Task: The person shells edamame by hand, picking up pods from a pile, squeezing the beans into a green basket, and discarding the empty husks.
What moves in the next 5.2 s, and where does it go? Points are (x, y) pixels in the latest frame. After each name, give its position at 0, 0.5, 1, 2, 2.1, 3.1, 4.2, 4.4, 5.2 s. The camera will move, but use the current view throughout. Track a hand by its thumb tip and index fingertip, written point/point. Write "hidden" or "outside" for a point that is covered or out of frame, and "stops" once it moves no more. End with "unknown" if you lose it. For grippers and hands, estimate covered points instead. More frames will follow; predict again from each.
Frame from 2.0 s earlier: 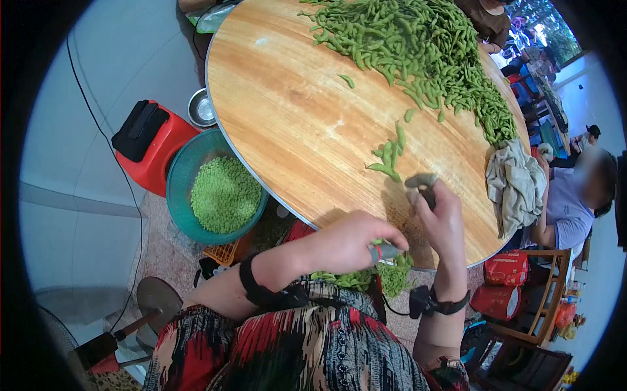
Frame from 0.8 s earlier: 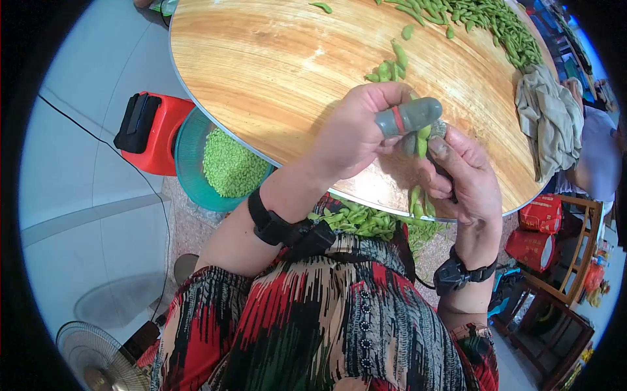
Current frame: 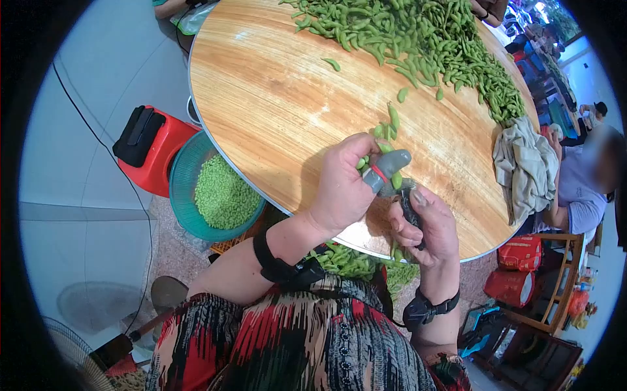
small black shelling tool: (409, 212) (411, 211) hidden hidden hidden hidden hidden hidden (416, 277)
green edamame pod: (395, 177) (405, 180) (412, 166) (430, 183) (425, 186) (388, 183) hidden hidden hidden
green edamame pod: hidden hidden hidden hidden hidden hidden (411, 211) (412, 247) hidden
handful of shelled beans: (362, 163) hidden hidden hidden hidden hidden hidden hidden (350, 259)
left hand: (400, 161)/(391, 163) (397, 164)/(402, 171) (413, 184)/(419, 175) (403, 182)/(411, 171) (409, 184)/(416, 175) (386, 163)/(388, 157) (398, 194)/(407, 193) (402, 240)/(415, 237) (375, 232)/(382, 253)
right hand: (418, 192)/(402, 196) (414, 190)/(398, 187) (427, 186)/(415, 182) (436, 180)/(430, 182) (429, 180)/(425, 183) (398, 176)/(397, 179) (393, 326)/(398, 318) (371, 282)/(378, 273) (393, 268)/(402, 255)

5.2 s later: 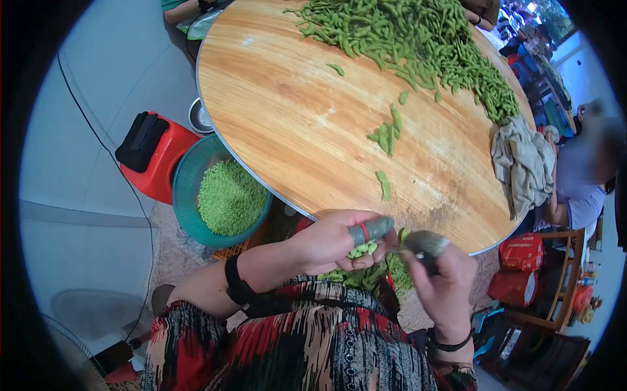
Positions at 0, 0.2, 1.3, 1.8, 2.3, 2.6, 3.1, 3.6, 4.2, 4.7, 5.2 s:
small black shelling tool: (428, 262) (424, 201) (426, 115) (454, 185) (445, 209) (438, 228) hidden hidden hidden (429, 223) (432, 229)
bunch of edamame pods: hidden hidden (393, 113) (400, 133) stops
green edamame pod: hidden hidden hidden (431, 175) (443, 196) (433, 202) hidden hidden (396, 198) hidden hidden
green edamame pod: hidden hidden hidden hidden hidden (442, 182) (442, 182) (442, 182) (435, 172) (425, 200) (427, 209)
handful of shelled beans: (362, 250) (328, 232) hidden hidden hidden hidden hidden hidden hidden hidden hidden
left hand: (386, 222)/(393, 243) (344, 197)/(358, 223) (369, 199)/(385, 177) (389, 262)/(403, 250) (432, 200)/(440, 188) (428, 193)/(426, 187) (431, 210)/(429, 207) (420, 220)/(422, 209) (391, 204)/(412, 179) (421, 188)/(424, 188) (424, 200)/(424, 199)
right hand: (405, 256)/(413, 242) (398, 206)/(403, 187) (416, 114)/(418, 96) (447, 186)/(455, 183) (454, 195)/(445, 206) (445, 207)/(427, 227) (433, 215)/(423, 227) (427, 222)/(419, 231) (430, 187)/(441, 186) (434, 205)/(418, 222) (433, 206)/(425, 215)

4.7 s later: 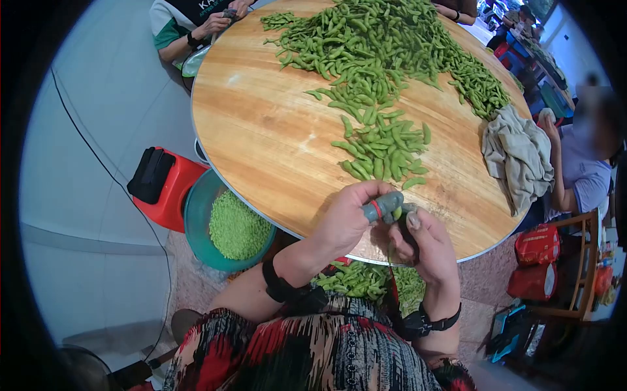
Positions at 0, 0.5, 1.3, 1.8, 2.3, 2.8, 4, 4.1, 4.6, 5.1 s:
small black shelling tool: (408, 233) (412, 238) (433, 195) (410, 240) (409, 238) hidden hidden hidden hidden (427, 189)
green edamame pod: (413, 182) (413, 182) (415, 183) (394, 202) (398, 206) (397, 194) hidden hidden (394, 195) hidden
left hand: (395, 199)/(399, 199) (399, 211)/(401, 210) (402, 226)/(415, 211) (394, 197)/(393, 195) (400, 208)/(406, 214) (392, 207)/(394, 200) (400, 208)/(395, 208) (404, 212)/(397, 211) (399, 206)/(400, 199) (394, 205)/(406, 200)
right hand: (410, 215)/(397, 233) (411, 216)/(403, 225) (424, 191)/(429, 187) (414, 217)/(401, 239) (413, 216)/(403, 225) (410, 207)/(403, 212) (406, 217)/(398, 226) (405, 217)/(396, 223) (413, 201)/(401, 203) (421, 190)/(425, 186)

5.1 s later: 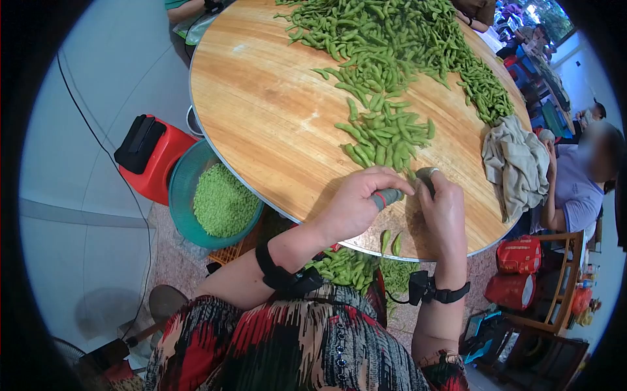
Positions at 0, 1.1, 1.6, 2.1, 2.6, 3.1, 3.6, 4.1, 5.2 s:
small black shelling tool: (427, 184) (432, 194) (412, 227) (409, 229) (422, 214) (434, 200) (425, 204) (435, 140) (411, 232)
green edamame pod: (410, 174) (412, 181) (400, 203) (401, 207) (404, 195) (400, 213) (395, 231) hidden hidden
handful of shelled beans: hidden hidden (371, 184) (371, 193) (385, 194) (388, 203) hidden hidden hidden
left hand: (395, 196)/(408, 192) (399, 181)/(404, 171) (403, 189)/(401, 190) (397, 190)/(393, 188) (410, 205)/(406, 200) (408, 208)/(416, 185) (394, 182)/(401, 173) (385, 185)/(395, 174) (393, 181)/(398, 184)
right hand: (422, 183)/(425, 180) (414, 188)/(419, 186) (420, 209)/(403, 228) (414, 211)/(401, 219) (413, 207)/(407, 207) (413, 197)/(418, 182) (408, 212)/(406, 201) (429, 142)/(438, 141) (415, 206)/(399, 227)

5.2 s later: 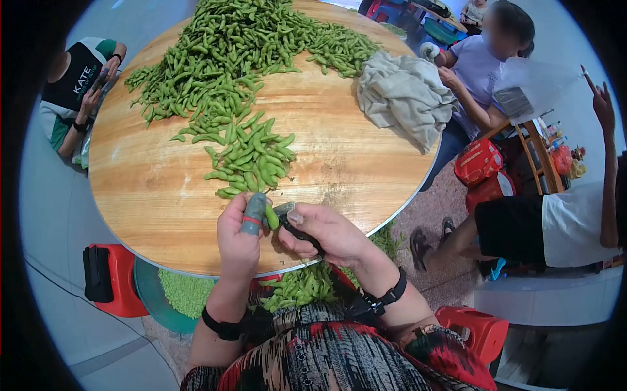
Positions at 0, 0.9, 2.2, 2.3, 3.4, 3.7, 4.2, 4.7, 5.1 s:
small black shelling tool: (301, 236) (307, 238) (302, 163) (305, 163) hidden hidden (313, 196) (316, 207) (314, 194)
green edamame pod: (271, 216) (269, 214) (270, 207) (302, 222) hidden hidden hidden hidden hidden
green edamame pod: hidden hidden hidden hidden (278, 216) (269, 208) (279, 201) (284, 208) (287, 213)
handful of shelled beans: hidden hidden hidden (278, 218) (263, 217) (259, 217) (268, 216) (278, 218) (278, 223)
left hand: (259, 201)/(267, 201) (249, 198)/(262, 205) (266, 210)/(270, 192) (287, 220)/(294, 208) (274, 212)/(281, 211) (287, 217)/(284, 209) (283, 215)/(282, 182) (294, 224)/(299, 191) (294, 221)/(291, 185)
right hand: (290, 211)/(287, 238) (283, 209)/(282, 227) (297, 165)/(299, 154) (301, 168)/(305, 159) (290, 219)/(286, 231) (293, 217)/(292, 226) (293, 201)/(295, 197) (301, 211)/(303, 202) (294, 201)/(291, 192)

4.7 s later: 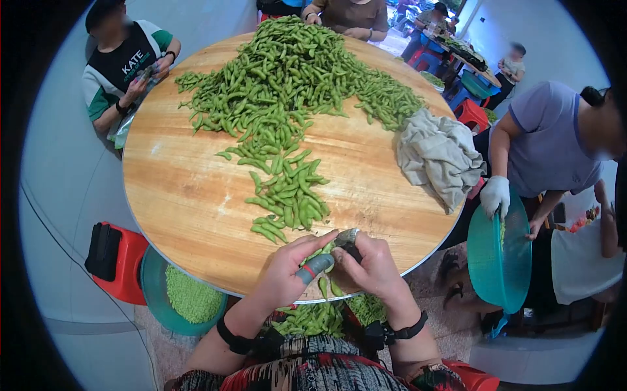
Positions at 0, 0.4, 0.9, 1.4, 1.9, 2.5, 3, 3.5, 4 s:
small black shelling tool: (351, 251) (350, 239) (357, 235) (357, 242) (357, 249) hidden hidden hidden (347, 242)
green edamame pod: (322, 247) (324, 252) (328, 259) hidden hidden hidden hidden hidden hidden
green edamame pod: hidden hidden hidden (336, 237) (337, 261) hidden hidden hidden hidden
handful of shelled beans: (315, 255) (315, 260) hidden hidden hidden (288, 254) (294, 256) (298, 244) (311, 259)
left hand: (328, 263)/(338, 235) (330, 261)/(334, 229) (320, 262)/(324, 250) (308, 248)/(315, 235) (333, 271)/(342, 246) (311, 251)/(311, 248) (315, 256)/(315, 253) (313, 254)/(316, 234) (325, 260)/(318, 223)
right hand: (337, 253)/(340, 245) (331, 242)/(330, 234) (342, 240)/(343, 230) (346, 242)/(350, 235) (342, 252)/(334, 257) (331, 254)/(325, 277) (324, 262)/(322, 277) (323, 249)/(319, 258) (327, 248)/(327, 233)

